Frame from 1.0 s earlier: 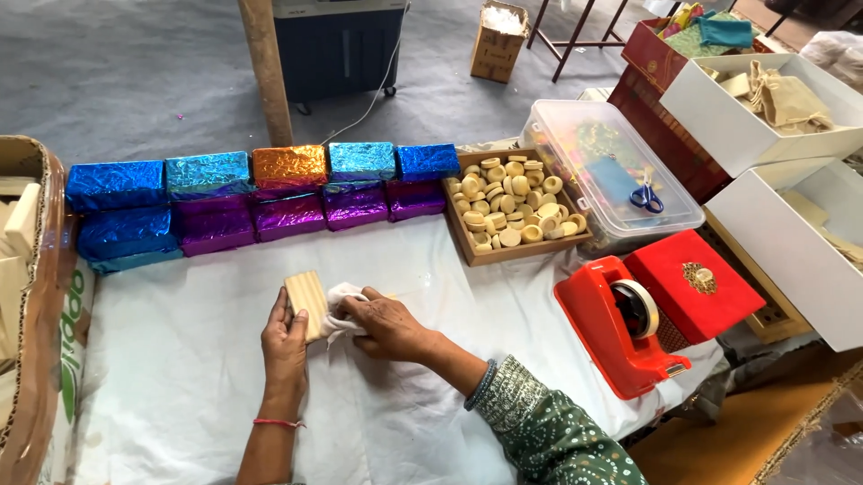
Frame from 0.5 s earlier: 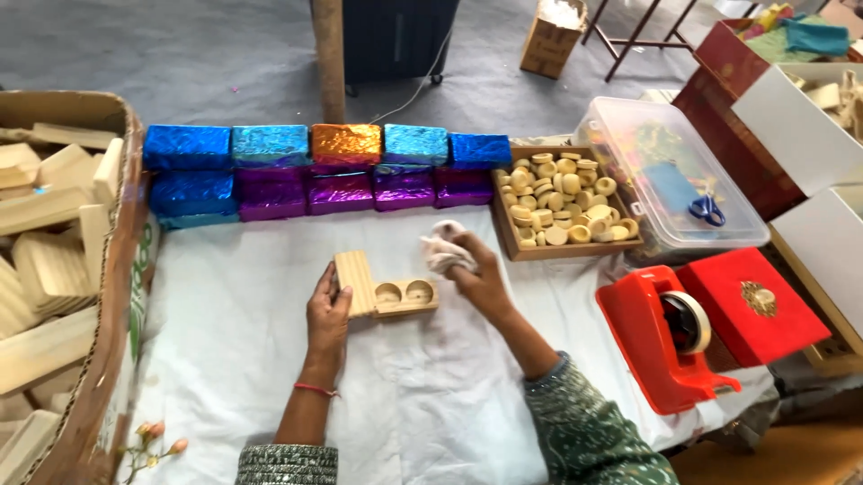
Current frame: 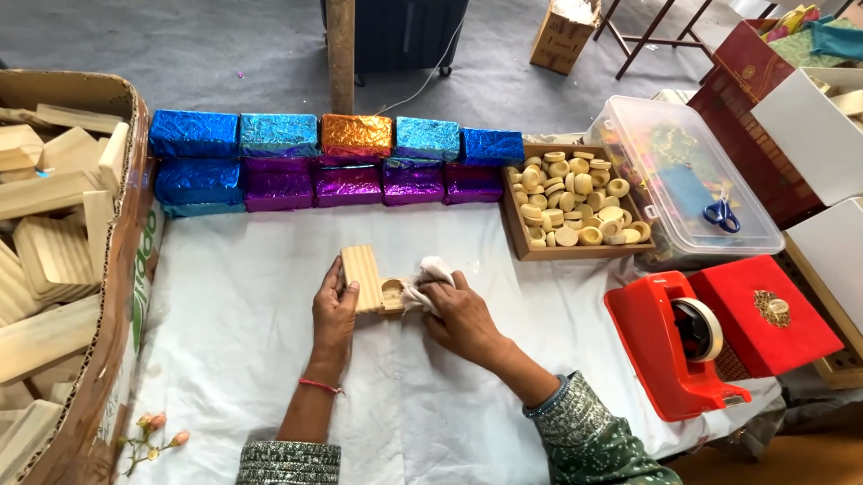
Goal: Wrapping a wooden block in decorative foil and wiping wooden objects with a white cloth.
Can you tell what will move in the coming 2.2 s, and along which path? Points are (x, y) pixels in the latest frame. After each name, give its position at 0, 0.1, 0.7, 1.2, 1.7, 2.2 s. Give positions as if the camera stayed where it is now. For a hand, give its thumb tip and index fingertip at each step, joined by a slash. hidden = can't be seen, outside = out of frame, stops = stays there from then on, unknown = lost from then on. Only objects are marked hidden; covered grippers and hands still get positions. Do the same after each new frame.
wooden box with swivel lid: (382, 290) (382, 290) (385, 291) (370, 295) (382, 310) (382, 310)
white wiping cloth: (427, 280) (426, 280) (454, 271) (436, 286) (433, 289) (438, 294)
left hand: (356, 284)/(342, 256) (356, 284)/(342, 257) (351, 283)/(339, 256) (325, 293)/(295, 267) (377, 270)/(361, 238) (608, 256)/(606, 235)
right hand: (431, 315)/(422, 293) (432, 315)/(422, 297) (453, 288)/(450, 261) (425, 319)/(429, 277) (422, 316)/(429, 280) (429, 325)/(430, 291)

